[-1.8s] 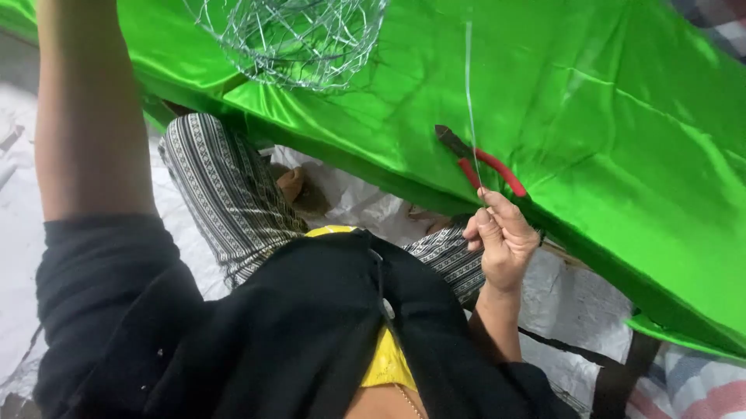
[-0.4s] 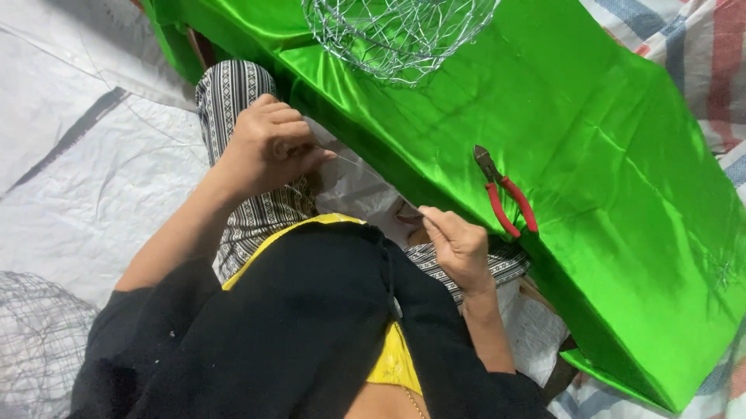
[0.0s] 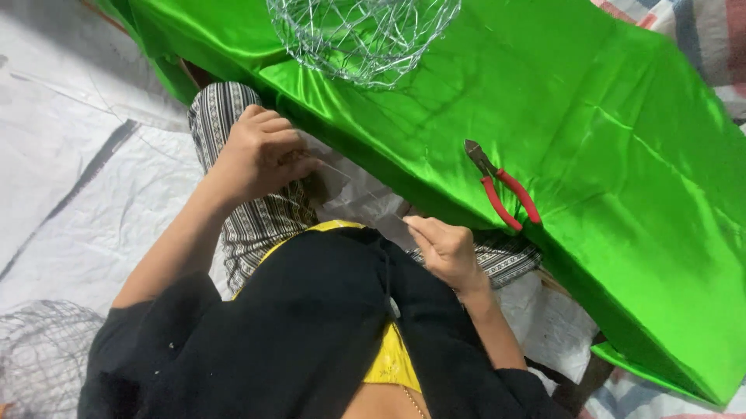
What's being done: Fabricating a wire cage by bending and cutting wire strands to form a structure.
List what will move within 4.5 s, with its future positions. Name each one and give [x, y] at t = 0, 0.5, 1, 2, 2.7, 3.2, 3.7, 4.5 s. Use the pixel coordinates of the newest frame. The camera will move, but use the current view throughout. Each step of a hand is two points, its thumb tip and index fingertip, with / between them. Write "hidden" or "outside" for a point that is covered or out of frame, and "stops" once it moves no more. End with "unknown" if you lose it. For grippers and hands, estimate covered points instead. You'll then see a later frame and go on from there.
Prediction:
silver wire cage: [364, 35] [365, 31] [366, 27] [462, 40] [449, 36] [415, 30] [413, 25] [409, 16]
thin wire strand: [361, 190] [532, 124] [526, 120] [536, 115] hidden hidden hidden outside
right hand: [409, 228]/[402, 222] [497, 210]/[491, 202] [503, 210]/[497, 202] [501, 202]/[496, 194] [543, 89]/[552, 67] [518, 5]/[511, 27] unknown

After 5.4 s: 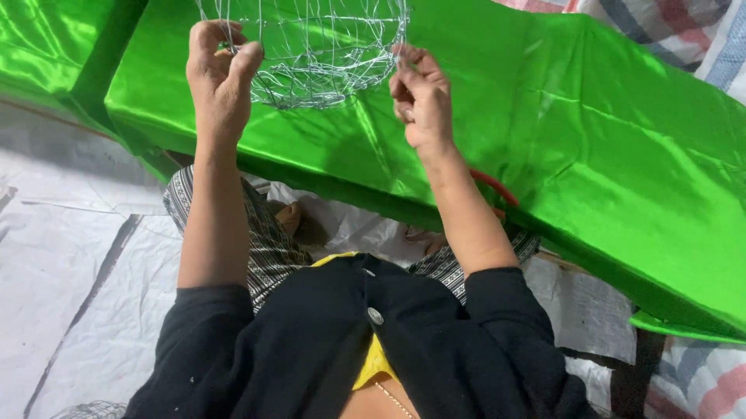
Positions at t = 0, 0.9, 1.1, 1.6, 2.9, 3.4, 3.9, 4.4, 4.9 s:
silver wire cage: [312, 49] [299, 59] [299, 60] [300, 63] [313, 59] [316, 54] [326, 54] [322, 60] [320, 67]
thin wire strand: hidden [386, 172] [386, 169] [380, 178] [397, 105] [387, 86] [396, 74] [433, 110] [425, 130]
left hand: [255, 51]/[241, 32] [229, 53]/[218, 31] [217, 51]/[202, 15] [244, 66]/[189, 31] [330, 101]/[225, 56] [342, 104]/[276, 64] [357, 115]/[301, 82] [355, 114]/[300, 85] [341, 112]/[252, 63]
right hand: [400, 67]/[397, 54] [380, 84]/[366, 90] [368, 97]/[358, 101] [359, 110]/[350, 114] [443, 162]/[439, 138] [451, 167]/[447, 143] [460, 164]/[458, 140] [485, 185]/[482, 165] [488, 196]/[486, 176]

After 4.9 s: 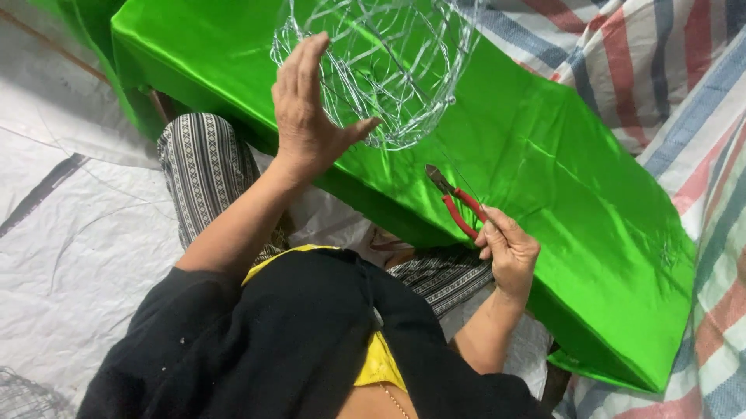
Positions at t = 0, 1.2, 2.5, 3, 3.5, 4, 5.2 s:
silver wire cage: [379, 68] [370, 66] [320, 30] [310, 53] [319, 71] stops
thin wire strand: [445, 154] [418, 146] [461, 153] [394, 175] [306, 203] [274, 174] [355, 179]
left hand: [376, 114]/[323, 43] [377, 110]/[330, 48] outside [295, 79]/[220, 20] [333, 206]/[354, 198] [238, 168]/[265, 167] [349, 188]/[363, 177]
right hand: [486, 227]/[489, 209] [469, 208]/[465, 191] [513, 234]/[516, 217] [460, 226]/[457, 207] [360, 216]/[348, 208] [412, 202]/[410, 201] [448, 195]/[457, 192]

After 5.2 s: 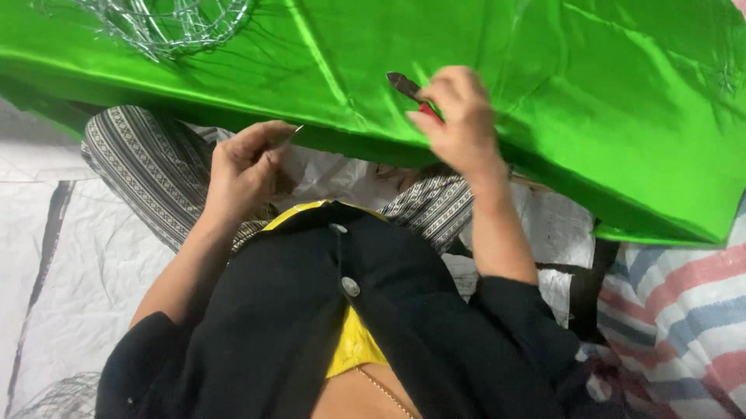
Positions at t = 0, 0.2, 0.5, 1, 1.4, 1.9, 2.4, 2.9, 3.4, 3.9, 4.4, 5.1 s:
thin wire strand: [286, 140] [284, 126] [279, 115] [278, 112] [267, 109] [271, 109] [277, 110] [284, 110] [286, 99] [265, 192] [248, 176] [288, 98]
red-handled cutting pliers: [424, 105] [426, 105] [425, 106] [385, 133] [332, 144] [332, 137] [335, 136] [341, 132] [346, 117] [354, 94] [350, 85] [344, 143]
left hand: [282, 153]/[293, 133] [281, 130]/[290, 116] [272, 115]/[281, 100] [271, 113]/[279, 93] [262, 112]/[270, 92] [265, 114]/[272, 96] [273, 114]/[279, 97] [280, 114]/[285, 102] [281, 104]/[288, 90] [289, 86]/[301, 81] [279, 73]/[290, 58] [284, 101]/[291, 103]
right hand: [408, 112]/[417, 105] [420, 133]/[438, 116] [421, 120]/[439, 121] [406, 135]/[391, 137] [332, 178]/[338, 156] [330, 176]/[337, 154] [332, 172]/[340, 151] [335, 168]/[332, 138] [340, 143]/[348, 119] [370, 102]/[355, 72] [360, 114]/[354, 72] [334, 179]/[337, 156]

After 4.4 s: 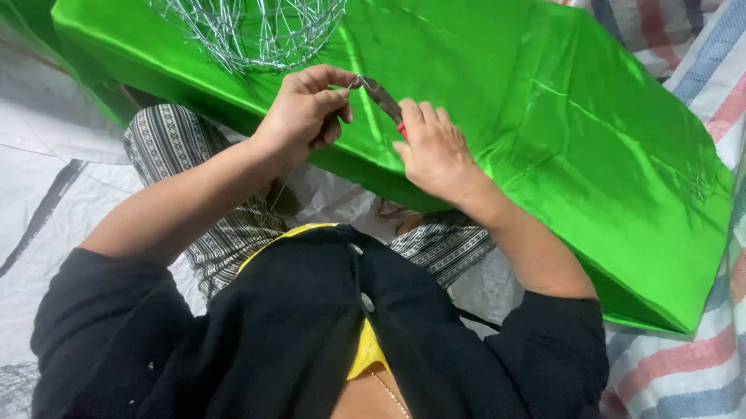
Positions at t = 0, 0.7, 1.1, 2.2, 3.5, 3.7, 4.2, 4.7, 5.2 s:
thin wire strand: [291, 175] [348, 116] [349, 119] [356, 119] [352, 109] [352, 113] [347, 118] [351, 114] [350, 110]
red-handled cutting pliers: [397, 119] [391, 163] [389, 162] [391, 163] [386, 161] [383, 162] [387, 162] [387, 154] [382, 160]
left hand: [344, 95]/[356, 85] [345, 117]/[349, 120] [347, 121]/[349, 124] [345, 125]/[355, 120] [341, 116]/[352, 110] [343, 120]/[355, 111] [341, 123]/[357, 111] [341, 119]/[358, 107] [343, 113]/[352, 110]
right hand: [399, 144]/[403, 109] [374, 191]/[380, 173] [372, 194]/[382, 146] [376, 195]/[379, 166] [370, 184]/[362, 152] [377, 182]/[359, 157] [381, 172]/[370, 156] [373, 169]/[377, 140] [376, 183]/[372, 142]

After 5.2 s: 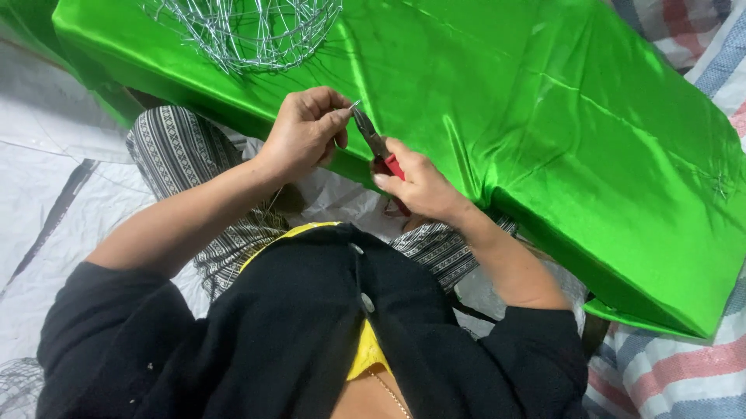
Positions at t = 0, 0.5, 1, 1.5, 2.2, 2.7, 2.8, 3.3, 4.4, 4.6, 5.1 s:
thin wire strand: [351, 108] [353, 116] [354, 114] [358, 122] [357, 124] [354, 117] [349, 114] [347, 116] [348, 114] [350, 117] [356, 116]
left hand: [344, 111]/[353, 108] [346, 118]/[350, 121] [348, 118]/[354, 118] [352, 124]/[358, 123] [353, 127]/[362, 122] [347, 122]/[355, 119] [344, 119]/[350, 119] [342, 124]/[348, 122] [341, 118]/[349, 123] [345, 123]/[354, 126] [349, 119]/[360, 120]
right hand: [379, 182]/[374, 140] [381, 183]/[381, 136] [386, 178]/[387, 132] [389, 181]/[386, 131] [391, 177]/[385, 134] [385, 175]/[383, 133] [384, 180]/[383, 136] [373, 185]/[374, 136] [375, 183]/[369, 140] [375, 181]/[372, 139] [381, 179]/[379, 145]

